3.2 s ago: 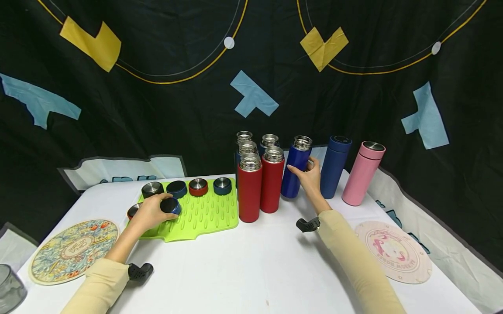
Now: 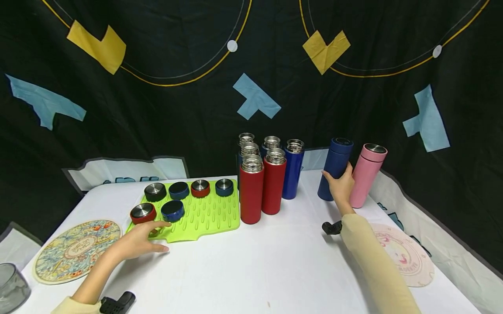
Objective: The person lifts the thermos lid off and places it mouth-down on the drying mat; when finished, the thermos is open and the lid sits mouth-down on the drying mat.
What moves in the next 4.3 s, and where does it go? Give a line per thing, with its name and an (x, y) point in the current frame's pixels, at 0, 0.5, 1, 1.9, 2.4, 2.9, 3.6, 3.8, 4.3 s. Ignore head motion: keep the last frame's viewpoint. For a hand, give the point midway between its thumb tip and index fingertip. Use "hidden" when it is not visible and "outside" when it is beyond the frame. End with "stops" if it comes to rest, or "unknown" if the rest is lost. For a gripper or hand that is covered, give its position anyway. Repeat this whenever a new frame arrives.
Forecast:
matte navy thermos body: (334, 172) (334, 172) (330, 175) (318, 191) (295, 197) (267, 196) (259, 203) (263, 204) (266, 201)
matte navy lid with black top: (342, 145) (342, 145) (338, 145) (316, 158) (278, 180) (243, 183) (228, 197) stops
left hand: (166, 235) (166, 237) (172, 227) (198, 204) (221, 193) (227, 187) (228, 197) stops
right hand: (328, 165) (328, 166) (324, 168) (309, 185) (286, 198) (259, 197) (251, 204) (253, 205) (257, 203)

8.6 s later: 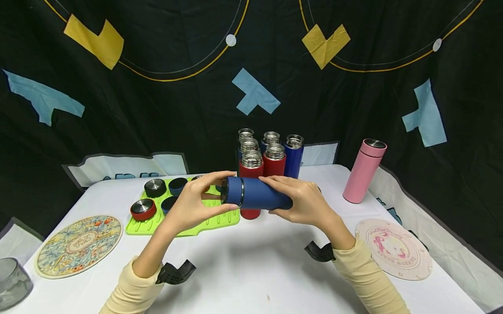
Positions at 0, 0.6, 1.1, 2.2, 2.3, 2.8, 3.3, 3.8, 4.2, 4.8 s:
matte navy thermos body: (268, 194) (269, 197) (269, 192) (294, 179) (296, 177) (304, 176) (303, 177) (300, 179) stops
matte navy lid with black top: (231, 191) (232, 195) (229, 189) (208, 185) (207, 187) (201, 193) (200, 200) stops
left hand: (229, 190) (230, 196) (227, 186) (205, 184) (205, 186) (201, 192) (200, 198) (200, 200) (200, 199) (188, 211)
right hand: (259, 197) (260, 200) (259, 195) (286, 175) (290, 174) (298, 174) (299, 172) (296, 174) (294, 175) (293, 178)

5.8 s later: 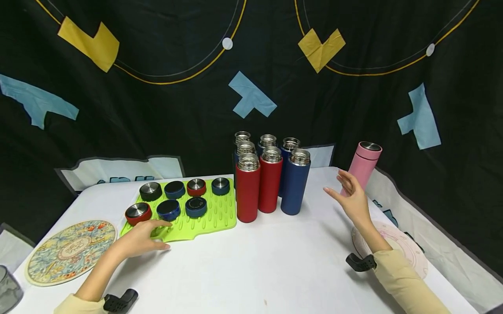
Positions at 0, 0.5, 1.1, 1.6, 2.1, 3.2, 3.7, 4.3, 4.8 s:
pink thermos body: (361, 172) (361, 172) (357, 178) (357, 178) (357, 179) (314, 202) (286, 205) (259, 201) (255, 203)
pink lid with steel top: (369, 150) (369, 150) (369, 150) (369, 150) (365, 149) (316, 167) (278, 174) (237, 183) (226, 197)
left hand: (168, 235) (168, 235) (169, 236) (169, 236) (169, 230) (199, 203) (216, 196) (230, 188) (228, 199)
right hand: (326, 178) (354, 172) (360, 165) (355, 166) (354, 166) (309, 188) (278, 193) (247, 197) (241, 203)

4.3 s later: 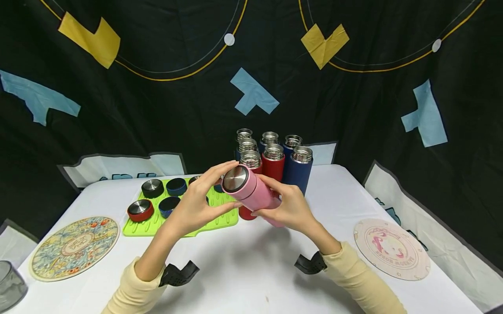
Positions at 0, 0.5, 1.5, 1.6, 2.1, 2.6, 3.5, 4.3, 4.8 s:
pink lid with steel top: (239, 181) (228, 195) (228, 191) (229, 192) (233, 198) (230, 194) (235, 200) (233, 198) (233, 196)
left hand: (232, 186) (230, 197) (227, 190) (227, 190) (232, 200) (229, 195) (235, 202) (235, 199) (234, 196)
right hand: (248, 195) (243, 201) (250, 198) (251, 197) (254, 202) stops

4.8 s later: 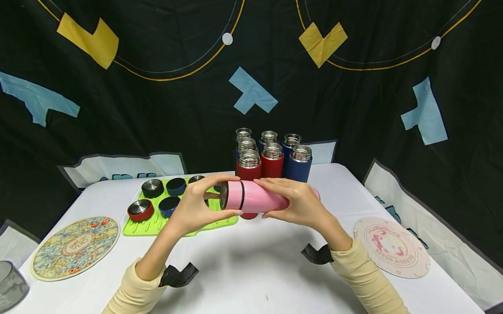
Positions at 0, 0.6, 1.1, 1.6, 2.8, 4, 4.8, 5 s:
pink thermos body: (267, 197) (268, 196) (267, 196) (268, 197) (268, 198) (266, 190) (309, 186) (323, 184)
pink lid with steel top: (231, 195) (232, 195) (232, 192) (233, 193) (233, 194) (222, 189) (217, 193) (217, 195)
left hand: (232, 195) (232, 196) (228, 191) (230, 197) (231, 196) (220, 189) (215, 193) (216, 195)
right hand: (254, 201) (255, 199) (255, 199) (257, 199) (257, 200) (262, 194) (301, 186) (315, 180)

